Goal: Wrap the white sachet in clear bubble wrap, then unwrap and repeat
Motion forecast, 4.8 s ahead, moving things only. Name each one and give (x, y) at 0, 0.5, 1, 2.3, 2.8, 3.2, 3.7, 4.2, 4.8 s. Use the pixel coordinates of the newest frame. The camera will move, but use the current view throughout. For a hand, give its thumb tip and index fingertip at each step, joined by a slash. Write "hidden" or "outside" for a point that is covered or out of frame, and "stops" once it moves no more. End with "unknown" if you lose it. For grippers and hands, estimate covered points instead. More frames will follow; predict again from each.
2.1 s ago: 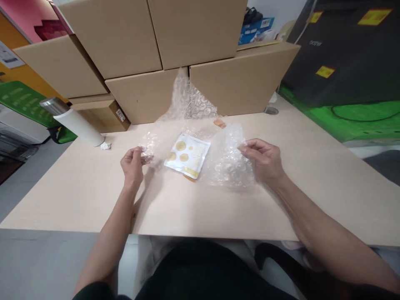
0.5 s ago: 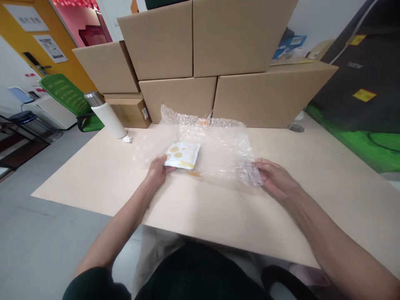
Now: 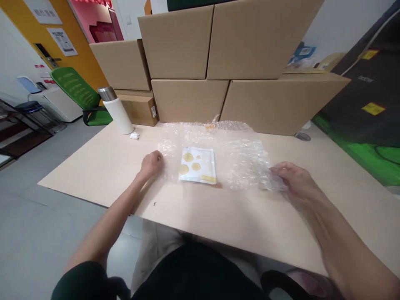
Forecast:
white sachet with yellow circles: (198, 165) (205, 182) (176, 175) (184, 170) (205, 171) (203, 172) (197, 172) (236, 156) (220, 172)
clear bubble wrap sheet: (214, 156) (220, 171) (220, 173) (223, 165) (223, 164) (223, 162) (224, 161) (242, 147) (229, 162)
left hand: (160, 159)/(162, 158) (191, 180)/(182, 187) (163, 175)/(156, 179) (184, 162)/(178, 168) (208, 175)/(213, 170) (204, 176)/(204, 164) (190, 160)/(182, 155) (248, 167)/(250, 158) (241, 189)/(240, 176)
right hand: (269, 169)/(276, 171) (279, 193)/(291, 198) (279, 195)/(288, 197) unknown

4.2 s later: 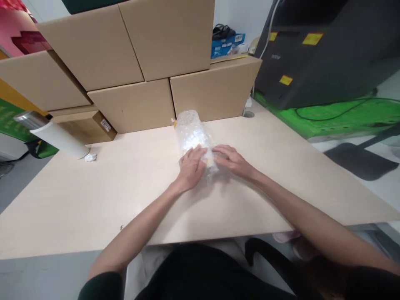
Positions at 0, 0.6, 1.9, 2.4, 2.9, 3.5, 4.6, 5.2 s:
white sachet with yellow circles: (199, 151) (189, 170) (189, 181) (189, 184) (185, 180) (185, 179) (189, 184) (188, 170)
clear bubble wrap sheet: (196, 143) (189, 160) (189, 170) (189, 174) (184, 169) (185, 172) (189, 180) (190, 173)
left hand: (205, 161)/(206, 151) (203, 183)/(202, 170) (173, 162)/(154, 153) (174, 159)/(171, 158) (170, 153)/(171, 156) (164, 151)/(164, 146) (176, 174)/(166, 146) (170, 153)/(161, 150)
right hand: (213, 159)/(209, 153) (203, 167)/(201, 160) (187, 156)/(191, 147) (188, 158)/(192, 149) (191, 150)/(191, 146) (190, 159)/(188, 140) (194, 161)/(200, 155) (192, 155)/(192, 147)

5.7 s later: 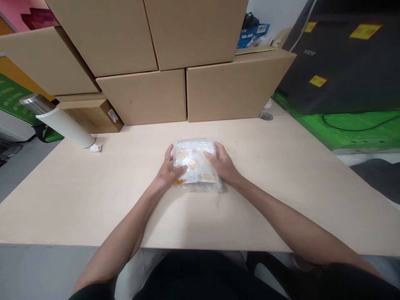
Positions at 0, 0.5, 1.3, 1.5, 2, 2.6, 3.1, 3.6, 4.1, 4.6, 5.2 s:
white sachet with yellow circles: (196, 163) (196, 163) (190, 162) (190, 162) (189, 164) (188, 164) (192, 165) (188, 159) (194, 157) (176, 148) (206, 174)
clear bubble wrap sheet: (197, 166) (197, 168) (195, 169) (195, 169) (194, 169) (194, 168) (195, 168) (191, 162) (196, 159) (192, 148) (219, 169)
left hand: (189, 167)/(172, 145) (184, 181)/(183, 148) (186, 186)/(182, 148) (183, 177)/(179, 146) (166, 158)/(172, 144) (173, 165)/(176, 145) (177, 162)/(175, 145) (178, 165)/(176, 145) (190, 184)/(189, 155) (160, 147)/(170, 145) (190, 185)/(200, 170)
right hand: (205, 152)/(211, 141) (202, 177)/(202, 145) (188, 177)/(184, 149) (189, 175)/(183, 154) (187, 173)/(183, 155) (185, 167)/(184, 152) (209, 156)/(211, 158) (201, 148)/(204, 143) (210, 146)/(207, 144) (209, 151)/(207, 140) (224, 135)/(220, 136)

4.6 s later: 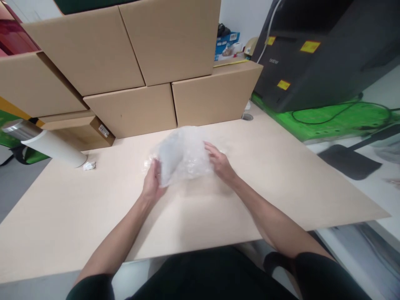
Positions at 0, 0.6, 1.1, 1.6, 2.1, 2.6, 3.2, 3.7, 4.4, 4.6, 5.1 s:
white sachet with yellow circles: (171, 158) (202, 179) (181, 162) (180, 158) (153, 177) (155, 176) (159, 179) (172, 162) (157, 179) stops
clear bubble wrap sheet: (186, 155) (213, 172) (205, 155) (213, 152) (208, 160) (209, 162) (211, 170) (211, 170) (208, 174) (208, 175) (209, 171)
left hand: (157, 159)/(165, 155) (189, 192)/(196, 176) (171, 165)/(160, 153) (163, 168)/(164, 165) (152, 196)/(150, 215) (143, 187)/(139, 182) unknown
right hand: (202, 158)/(199, 147) (214, 142)/(210, 143) (217, 146)/(221, 135) (234, 138)/(238, 125) (241, 147)/(244, 140) (245, 148)/(247, 140) (167, 180)/(169, 177) (177, 162)/(179, 155) (161, 177)/(163, 175) (165, 178)/(168, 177) (168, 178)/(172, 172)

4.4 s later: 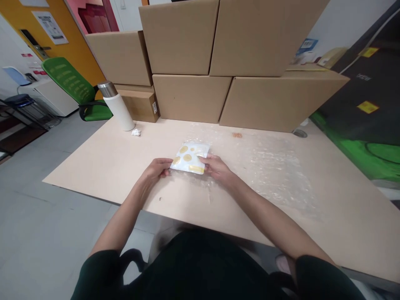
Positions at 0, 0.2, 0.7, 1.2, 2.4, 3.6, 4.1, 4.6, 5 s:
white sachet with yellow circles: (191, 158) (192, 159) (190, 159) (190, 152) (215, 164) (220, 160) (254, 165) (250, 165) (256, 167)
clear bubble wrap sheet: (244, 169) (244, 170) (243, 169) (239, 166) (240, 168) (239, 162) (245, 161) (245, 160) (249, 167)
left hand: (174, 166)/(175, 164) (177, 164)/(176, 164) (179, 166)/(176, 164) (183, 158)/(180, 155) (202, 159)/(197, 151) unknown
right hand: (195, 158)/(197, 157) (198, 160)/(201, 160) (200, 161)/(204, 158) (191, 158)/(188, 161) (232, 165)/(229, 158) (228, 161)/(219, 157) (279, 170)/(272, 178) (268, 168)/(268, 166) (265, 174)/(264, 171)

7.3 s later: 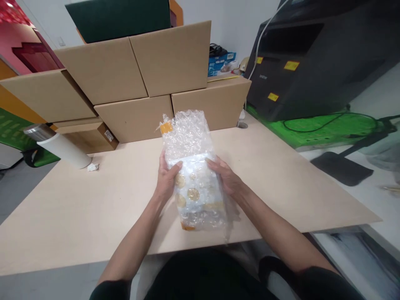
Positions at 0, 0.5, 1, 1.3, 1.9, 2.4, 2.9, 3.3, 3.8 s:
white sachet with yellow circles: (197, 185) (196, 185) (198, 188) (198, 195) (197, 188) (198, 175) (198, 177) (197, 175) (197, 174)
clear bubble wrap sheet: (195, 171) (196, 174) (199, 180) (200, 196) (199, 196) (200, 179) stops
left hand: (182, 161)/(167, 145) (179, 161)/(160, 148) (191, 177)/(187, 154) (189, 187)/(183, 158) (185, 167)/(174, 156) (185, 162)/(180, 159) (190, 200)/(182, 161) (189, 201)/(183, 162) (189, 195)/(183, 160)
right hand: (205, 160)/(200, 149) (207, 159)/(218, 139) (208, 173)/(209, 141) (205, 180)/(201, 164) (206, 161)/(207, 157) (194, 167)/(203, 148) (195, 173)/(195, 155) (198, 173)/(197, 155) (196, 170)/(197, 154)

